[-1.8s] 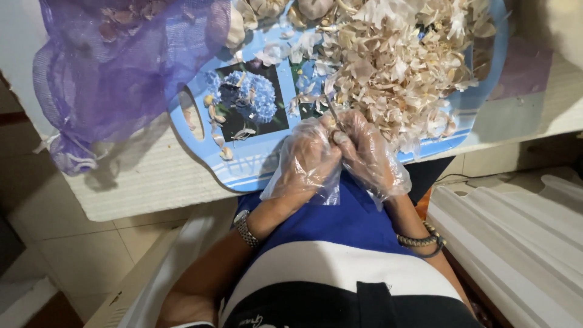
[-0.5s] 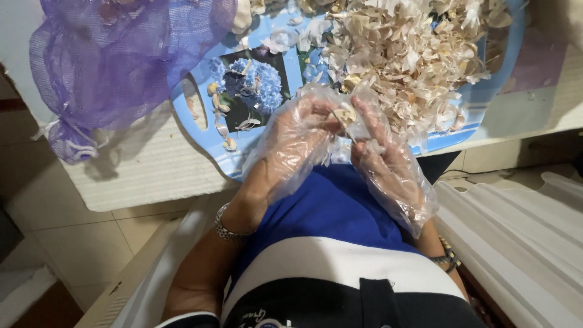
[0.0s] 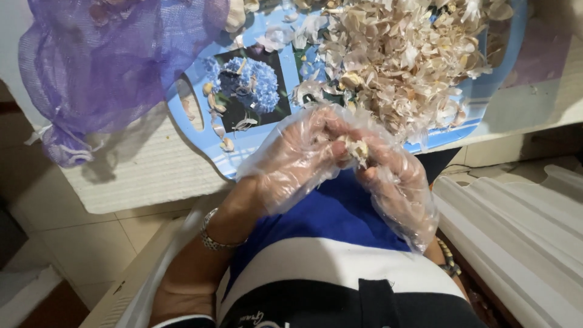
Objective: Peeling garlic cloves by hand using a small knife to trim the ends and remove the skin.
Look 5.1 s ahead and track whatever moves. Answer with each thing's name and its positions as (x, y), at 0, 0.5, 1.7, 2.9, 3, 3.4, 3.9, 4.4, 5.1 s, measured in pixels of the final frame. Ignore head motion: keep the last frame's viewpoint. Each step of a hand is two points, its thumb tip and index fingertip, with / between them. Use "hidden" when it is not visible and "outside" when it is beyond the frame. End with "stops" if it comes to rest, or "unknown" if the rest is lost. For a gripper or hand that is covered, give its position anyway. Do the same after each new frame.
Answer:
small knife: (361, 159) (369, 145) (363, 141) (403, 96) (388, 96) (397, 103) (362, 101) (369, 105) (366, 92)
garlic clove: (355, 149) (356, 139) (352, 140) (330, 123) (330, 118) (335, 111) (356, 112) stops
left hand: (264, 184)/(322, 111) (365, 148)/(350, 133) (349, 129)/(348, 100) (331, 127)/(333, 102) (328, 122)/(331, 99) (332, 111)/(332, 96) (357, 111)/(350, 94) (377, 116)/(368, 99) (363, 116)/(356, 102)
right hand: (364, 173)/(358, 143) (367, 150)/(353, 137) (370, 153)/(363, 135) (410, 98)/(401, 134) (403, 102)/(399, 118) (393, 111)/(406, 84) (388, 118)/(393, 98) (380, 125)/(367, 124) (359, 123)/(360, 118)

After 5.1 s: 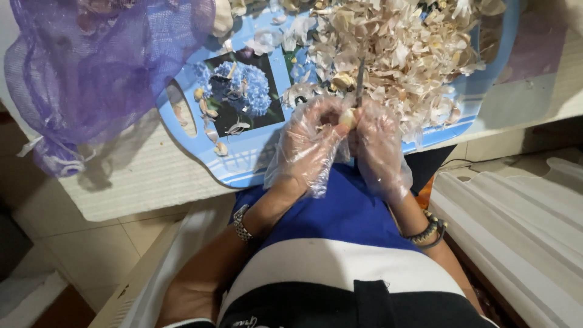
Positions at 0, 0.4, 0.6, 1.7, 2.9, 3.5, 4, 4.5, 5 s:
small knife: (359, 95) (367, 91) (366, 95) (355, 109) (341, 141) (352, 157) (355, 159) (358, 157) (351, 160)
garlic clove: (348, 119) (339, 121) (334, 121) (324, 128) (327, 122) (337, 138) (336, 142) (339, 139) (335, 144)
left hand: (355, 121)/(347, 106) (340, 126)/(345, 108) (332, 126)/(332, 110) (324, 126)/(329, 117) (323, 129)/(332, 115) (338, 134)/(347, 118) (310, 159)/(340, 131) (340, 147)/(344, 132) (320, 162)/(340, 132)
right hand: (353, 126)/(354, 121) (388, 117)/(363, 111) (392, 111)/(360, 105) (360, 116)/(350, 100) (347, 159)/(342, 129) (352, 177)/(342, 146) (358, 177)/(351, 138) (359, 178)/(356, 140) (358, 180)/(354, 150)

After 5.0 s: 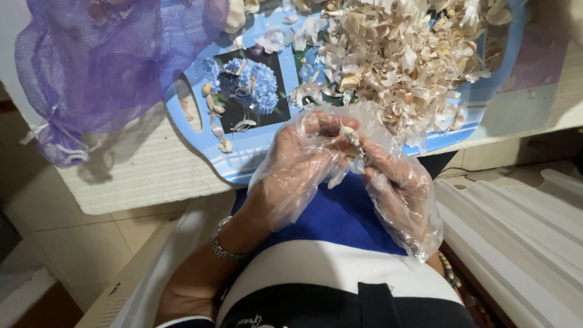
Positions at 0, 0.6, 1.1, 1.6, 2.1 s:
small knife: (362, 155) (397, 128) (365, 155) (365, 144) (380, 145)
garlic clove: (349, 136) (348, 162) (351, 144) (356, 139) (349, 145)
left hand: (334, 153)/(353, 125) (350, 157)/(356, 155) (350, 143)/(348, 135) (336, 149)/(352, 133) (285, 151)/(344, 110)
right hand: (367, 175)/(365, 144) (400, 154)/(389, 118) (372, 181)/(368, 126) (373, 165)/(362, 137) (387, 165)/(370, 150)

